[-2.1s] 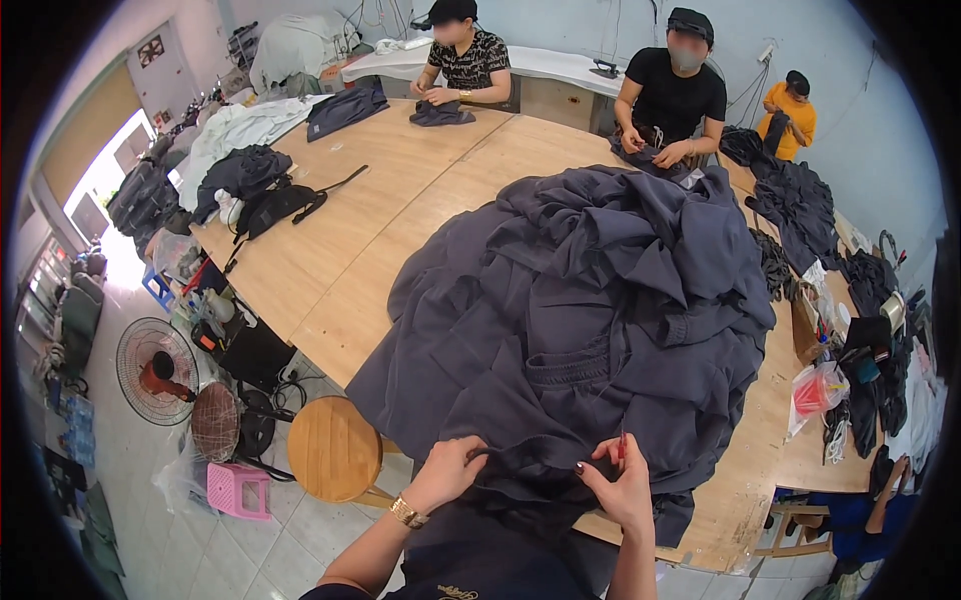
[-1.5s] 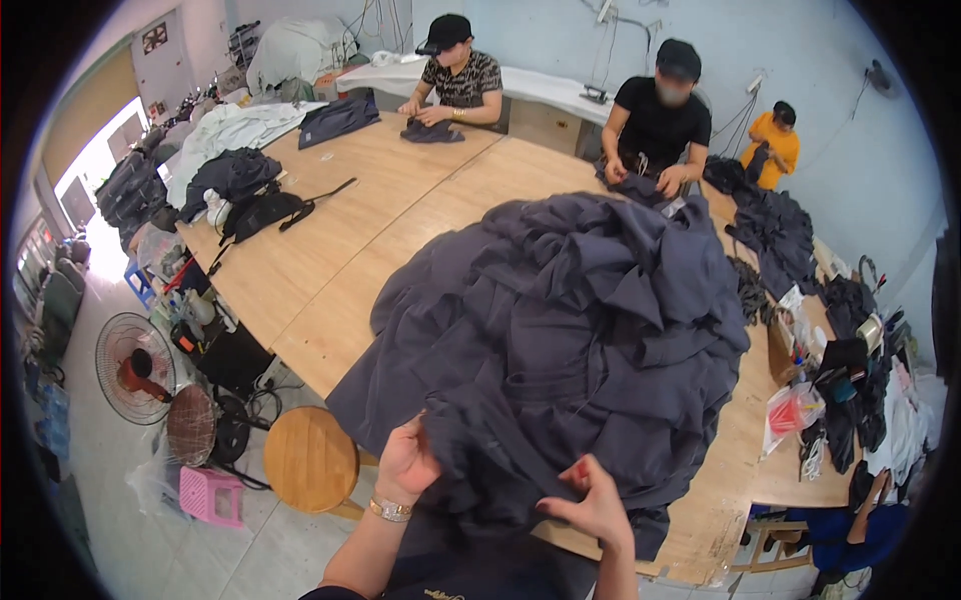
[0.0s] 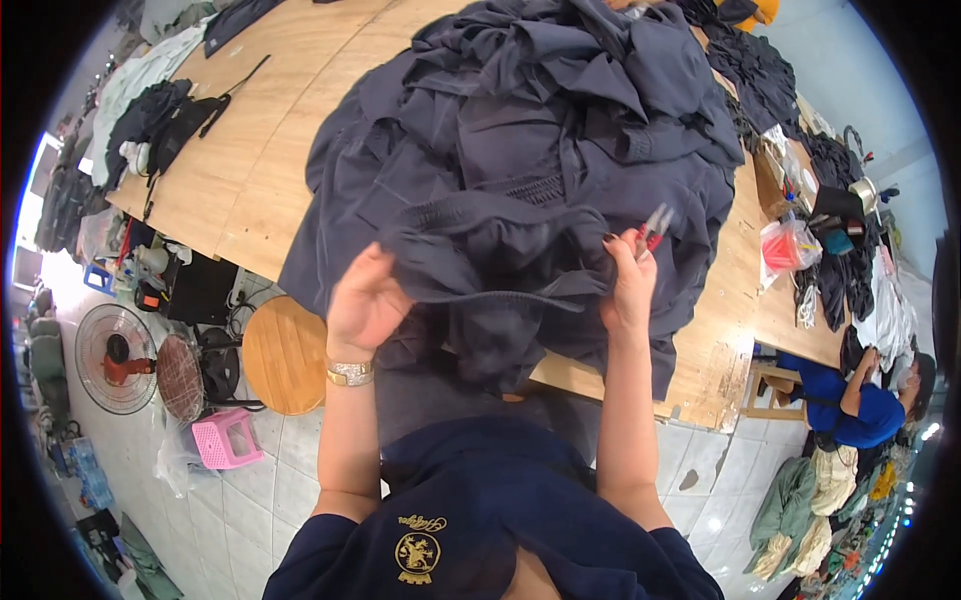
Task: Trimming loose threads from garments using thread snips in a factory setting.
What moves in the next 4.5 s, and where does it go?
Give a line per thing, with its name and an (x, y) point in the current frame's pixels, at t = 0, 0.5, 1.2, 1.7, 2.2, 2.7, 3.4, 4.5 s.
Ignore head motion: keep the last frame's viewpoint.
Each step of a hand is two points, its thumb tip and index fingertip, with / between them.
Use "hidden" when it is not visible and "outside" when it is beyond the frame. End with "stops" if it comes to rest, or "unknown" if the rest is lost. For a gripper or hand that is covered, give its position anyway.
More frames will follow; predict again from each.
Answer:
red-handled thread snips: (652, 231) (616, 232) (494, 229) (567, 197) (510, 218) (584, 212) (482, 267) (633, 253)
dark gray shorts: (499, 277) (467, 271) (452, 280) (457, 279) (457, 293) (467, 292) (473, 277) (476, 278)
left hand: (374, 257)/(396, 247) (356, 226)/(392, 213) (396, 278)/(407, 232) (393, 269)/(420, 236) (438, 274)/(428, 212) (450, 270)/(442, 236) (458, 268)/(455, 239) (382, 237)/(391, 211)
right hand: (604, 240)/(625, 255) (584, 239)/(593, 249) (463, 253)/(493, 261) (510, 212)/(543, 237) (476, 244)/(498, 245) (507, 241)/(550, 258) (472, 289)/(510, 286) (591, 262)/(607, 271)

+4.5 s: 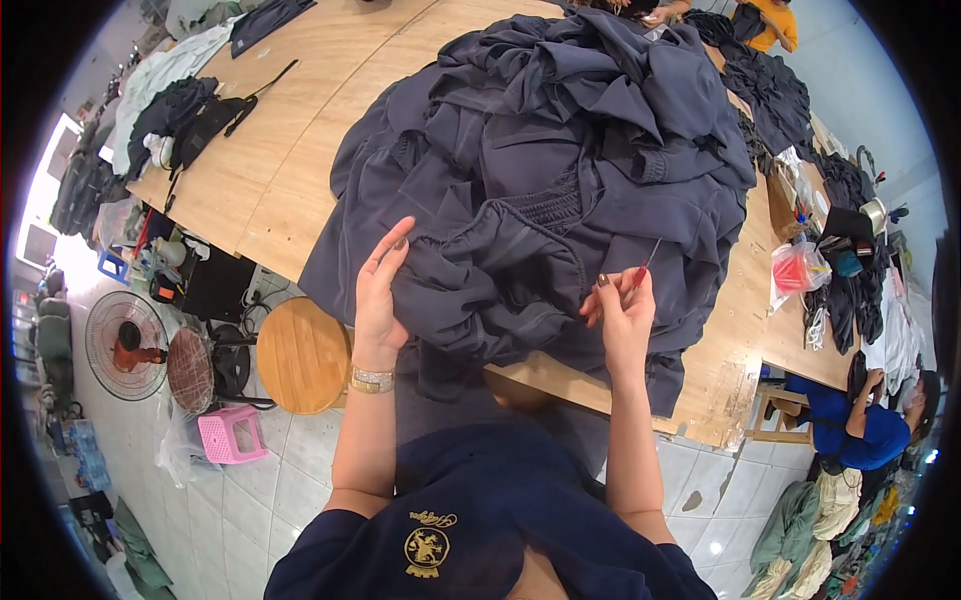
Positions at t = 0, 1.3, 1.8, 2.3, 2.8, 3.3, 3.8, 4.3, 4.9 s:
red-handled thread snips: (644, 268) (620, 279) (608, 279) (617, 272) (619, 279) (587, 321) (576, 319) (601, 320) (585, 299)
dark gray shorts: (493, 288) (472, 311) (493, 307) (501, 298) (495, 302) (496, 315) (495, 311) (483, 319) (470, 318)
left hand: (403, 245)/(413, 220) (543, 338)/(541, 311) (521, 306)/(518, 295) (522, 301)/(523, 282) (555, 304)/(557, 288) (559, 289)/(558, 286) (561, 287)/(558, 284) (364, 260)/(375, 265) (396, 291)/(417, 288)
right hand: (603, 276)/(619, 286) (587, 300)/(596, 288) (570, 306)/(590, 296) (560, 292)/(587, 291) (571, 290)/(595, 295) (581, 331)/(596, 350) (572, 327)/(590, 348) (579, 324)/(586, 325) (540, 318)/(564, 316)

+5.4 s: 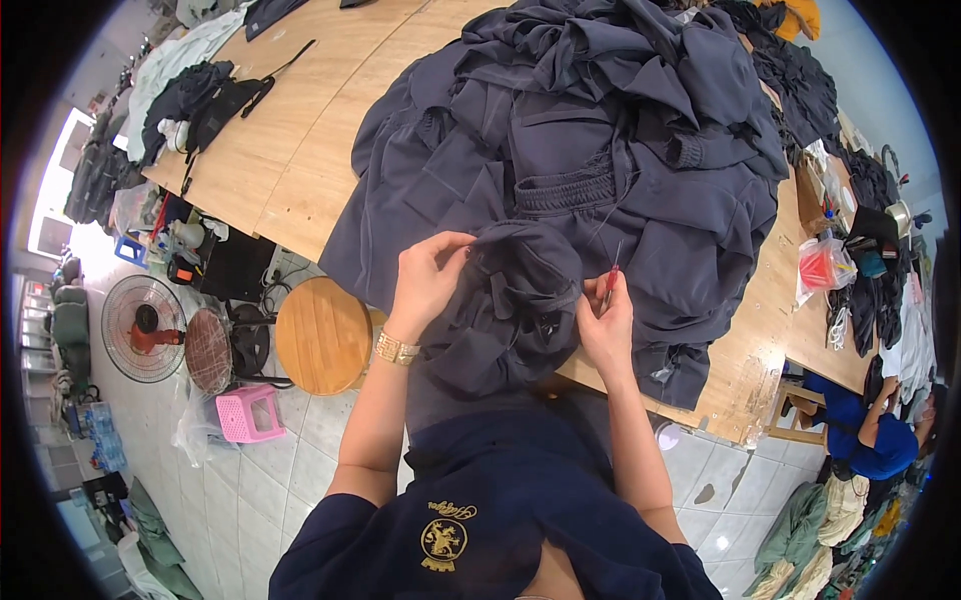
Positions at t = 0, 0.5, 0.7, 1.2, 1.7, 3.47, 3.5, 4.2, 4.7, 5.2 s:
red-handled thread snips: (613, 274) (572, 277) (508, 236) (627, 285) (609, 270) (604, 253) (604, 252) (619, 254) (550, 298) (541, 286)
dark gray shorts: (508, 303) (502, 300) (497, 312) (511, 308) (509, 303) (508, 306) (508, 305) (492, 307) (469, 321) (460, 324)
left hand: (468, 253)/(469, 242) (474, 249)/(481, 256) (481, 248)/(484, 253) (510, 297)/(500, 282) (510, 262)/(508, 258) (491, 259)/(491, 251) (486, 255)/(486, 248) (384, 305)/(388, 311) (429, 329)/(437, 312) (420, 333)/(454, 324)
right hand: (580, 297)/(597, 295) (533, 286)/(554, 274) (506, 263)/(525, 249) (587, 296)/(606, 290) (557, 286)/(590, 279) (579, 278)/(592, 269) (579, 278)/(593, 269) (586, 270)/(602, 268) (515, 320)/(541, 303) (512, 305)/(537, 292)

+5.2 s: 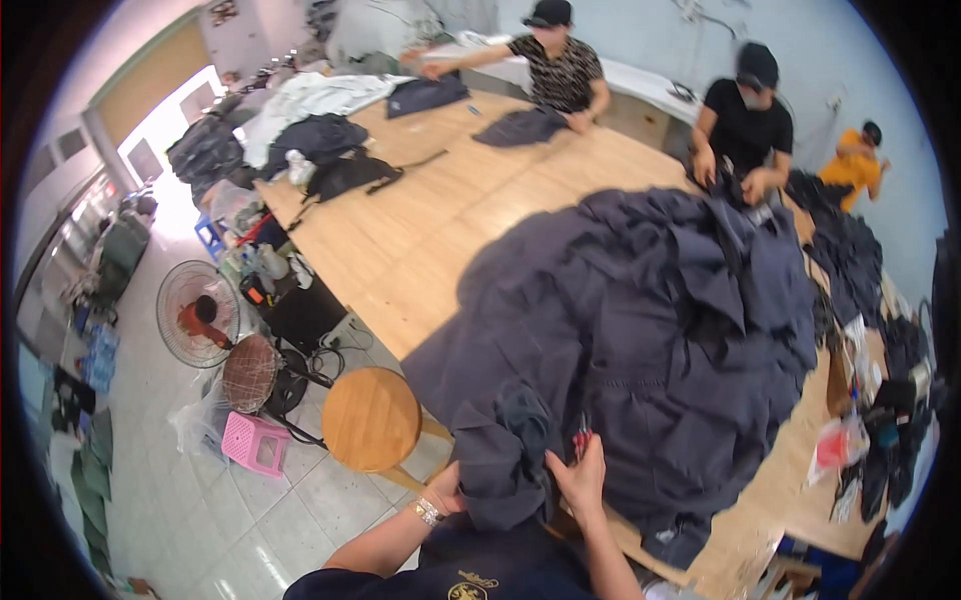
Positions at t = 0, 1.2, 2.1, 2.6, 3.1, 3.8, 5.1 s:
red-handled thread snips: (583, 439) (649, 425) (754, 449) (854, 380) (789, 392) (742, 257) (756, 426)
dark gray shorts: (503, 453) (571, 433) (597, 431) (695, 377) (682, 361) stops
left hand: (468, 450)/(499, 452) (498, 360)/(497, 341) (473, 387)/(491, 374) (678, 289)/(669, 202) (505, 422)/(507, 427) (408, 513)/(390, 513) (612, 427)/(616, 408)
right hand: (554, 450)/(578, 444) (652, 443)/(627, 426) (731, 438)/(738, 452) (853, 390)/(862, 376) (770, 380)/(776, 403) (739, 257)/(743, 255) (729, 414)/(738, 430)

